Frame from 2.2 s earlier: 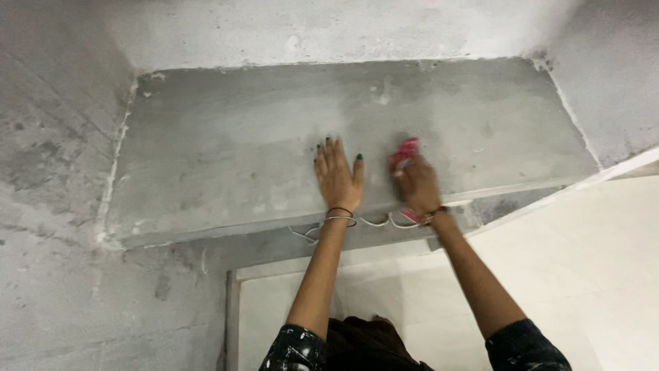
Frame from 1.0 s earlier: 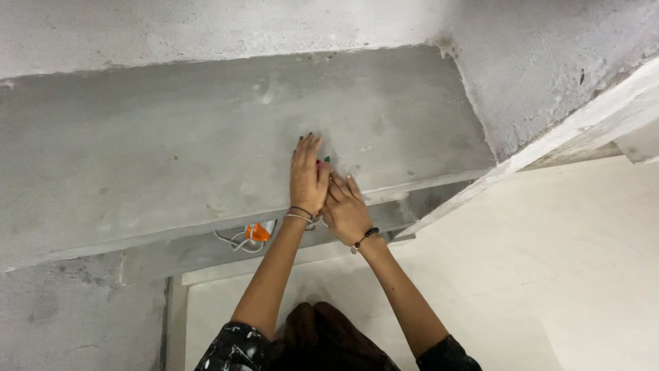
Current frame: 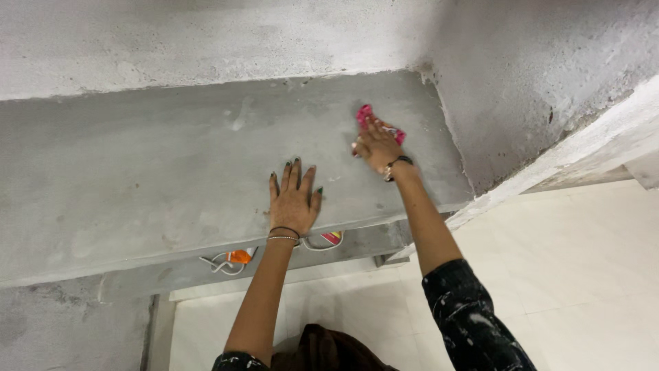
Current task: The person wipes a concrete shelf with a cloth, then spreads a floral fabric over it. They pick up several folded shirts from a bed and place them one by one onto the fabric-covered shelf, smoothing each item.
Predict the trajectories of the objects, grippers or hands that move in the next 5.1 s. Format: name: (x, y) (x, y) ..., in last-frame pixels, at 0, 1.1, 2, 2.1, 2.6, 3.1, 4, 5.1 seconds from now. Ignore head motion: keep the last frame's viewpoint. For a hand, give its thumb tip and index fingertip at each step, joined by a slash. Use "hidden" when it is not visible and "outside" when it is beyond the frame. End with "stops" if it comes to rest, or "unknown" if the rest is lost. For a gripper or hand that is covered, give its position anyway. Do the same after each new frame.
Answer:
small pink patterned cloth: (378, 127) (345, 206) (298, 191) (299, 191) (428, 139) (294, 161) (406, 203) (272, 147)
left hand: (318, 192)/(311, 167) (322, 196)/(318, 171) (253, 190)/(245, 168) (251, 191)/(244, 170) (254, 192)/(243, 170) (252, 190)/(241, 168) (246, 194)/(236, 174) (92, 205)/(68, 188)
right hand: (356, 144)/(363, 122) (332, 220)/(337, 202) (284, 212)/(288, 184) (287, 213)/(285, 188) (402, 141)/(416, 124) (269, 193)/(271, 163) (386, 206)/(394, 189) (248, 158)/(259, 138)

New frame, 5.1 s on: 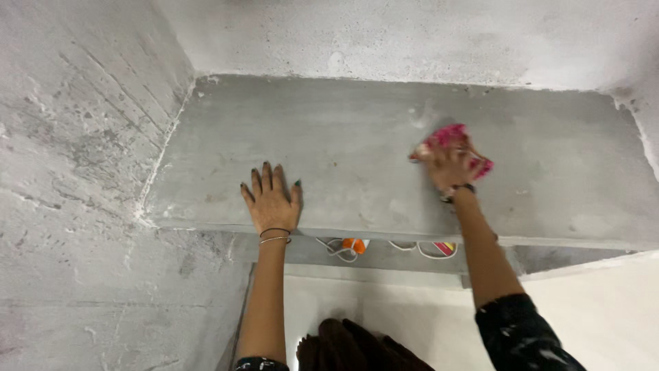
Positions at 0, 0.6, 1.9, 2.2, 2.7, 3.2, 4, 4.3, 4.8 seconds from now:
small pink patterned cloth: (451, 150) (365, 156) (387, 129) (278, 173) (431, 225) (260, 192) (200, 142) (137, 187) (163, 250)
left hand: (297, 184)/(277, 164) (291, 183)/(277, 168) (282, 185)/(262, 166) (277, 186)/(256, 163) (250, 206)/(238, 173) (186, 197)/(177, 177) (161, 209)/(148, 189) (133, 272)/(122, 250) (161, 304)/(145, 285)
right hand: (424, 158)/(434, 139) (368, 157)/(373, 130) (368, 144)/(374, 124) (281, 203)/(272, 185) (408, 231)/(420, 211) (249, 216)/(257, 189) (190, 168)/(198, 141) (130, 223)/(128, 192) (184, 272)/(156, 260)

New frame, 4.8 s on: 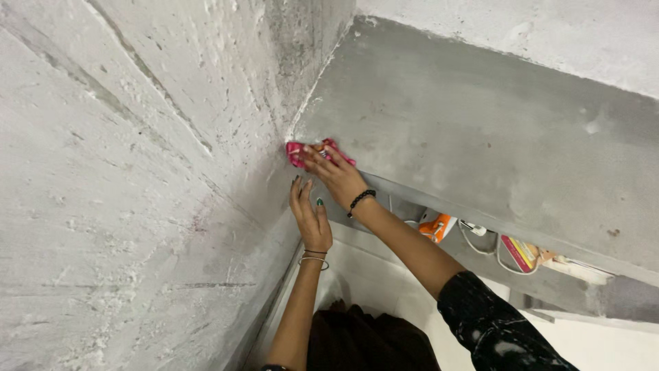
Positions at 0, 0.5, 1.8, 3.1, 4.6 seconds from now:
small pink patterned cloth: (314, 155) (457, 194) outside outside (634, 187)
left hand: (320, 202)/(309, 181) (390, 196)/(391, 169) (629, 272)/outside (628, 274)/outside outside
right hand: (327, 181)/(306, 162) (462, 213)/(452, 197) (639, 251)/(651, 235) outside (617, 202)/(616, 175)

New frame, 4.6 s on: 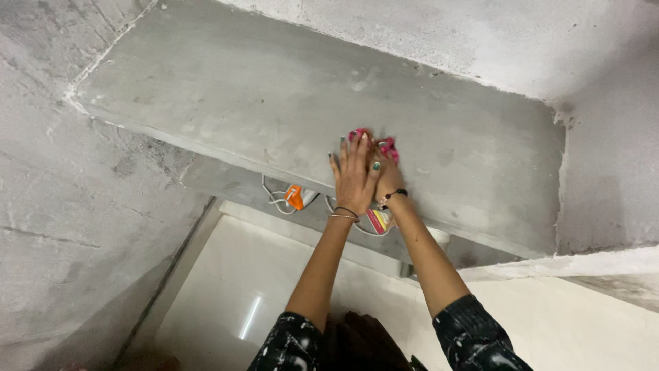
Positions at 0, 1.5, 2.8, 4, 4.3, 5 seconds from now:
small pink patterned cloth: (373, 146) (240, 135) (191, 62) (43, 69) (153, 125) (195, 132)
left hand: (377, 164)/(361, 135) (245, 168)/(235, 137) (77, 115)/(60, 88) (83, 93)/(73, 67) (159, 167)/(166, 129) (204, 173)/(206, 141)
right hand: (363, 160)/(359, 137) (264, 152)/(246, 132) (187, 79)/(182, 63) (196, 126)/(199, 115) (200, 129)/(204, 118) (229, 143)/(229, 127)

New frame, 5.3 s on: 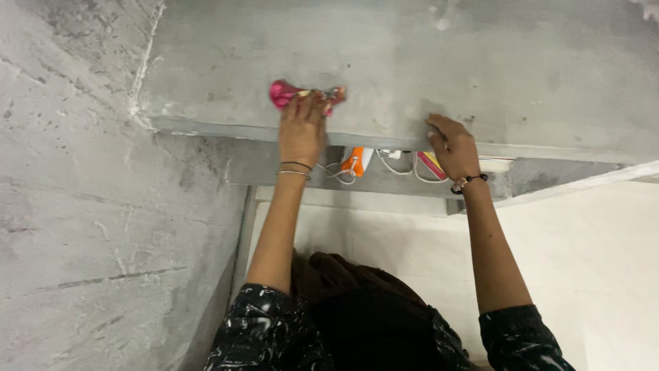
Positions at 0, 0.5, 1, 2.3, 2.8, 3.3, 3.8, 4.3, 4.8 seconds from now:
small pink patterned cloth: (304, 97) (457, 124) outside hidden hidden hidden hidden hidden hidden
left hand: (325, 118)/(325, 100) (451, 138)/(467, 124) outside unknown
right hand: (430, 133)/(428, 119) (472, 142)/(477, 109) outside unknown

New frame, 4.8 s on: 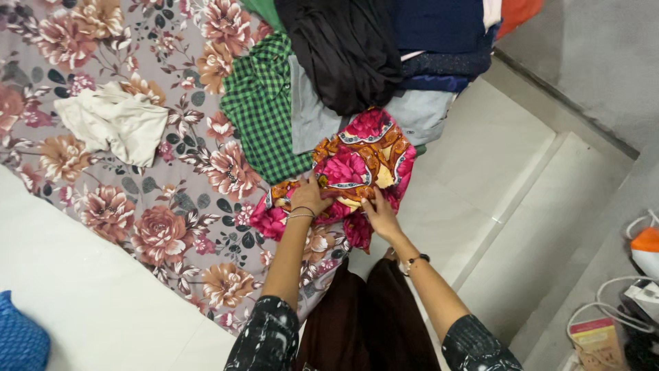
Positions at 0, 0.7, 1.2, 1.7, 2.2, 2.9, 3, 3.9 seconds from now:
large pink and orange floral fabric: (345, 180) (388, 194) (545, 194) outside (641, 127) outside outside outside
left hand: (335, 201)/(310, 170) (359, 170)/(351, 167) (503, 195)/(501, 195) (513, 44)/(507, 42) (539, 65)/(535, 64) (577, 115)/(582, 111) (616, 114)/(619, 110) (654, 149)/(654, 143)
right hand: (363, 201)/(373, 187) (427, 218)/(428, 200) (530, 212)/(526, 200) (626, 231)/(625, 225) (633, 213)/(639, 212) outside (623, 210)/(634, 229) (611, 362)/(607, 368)

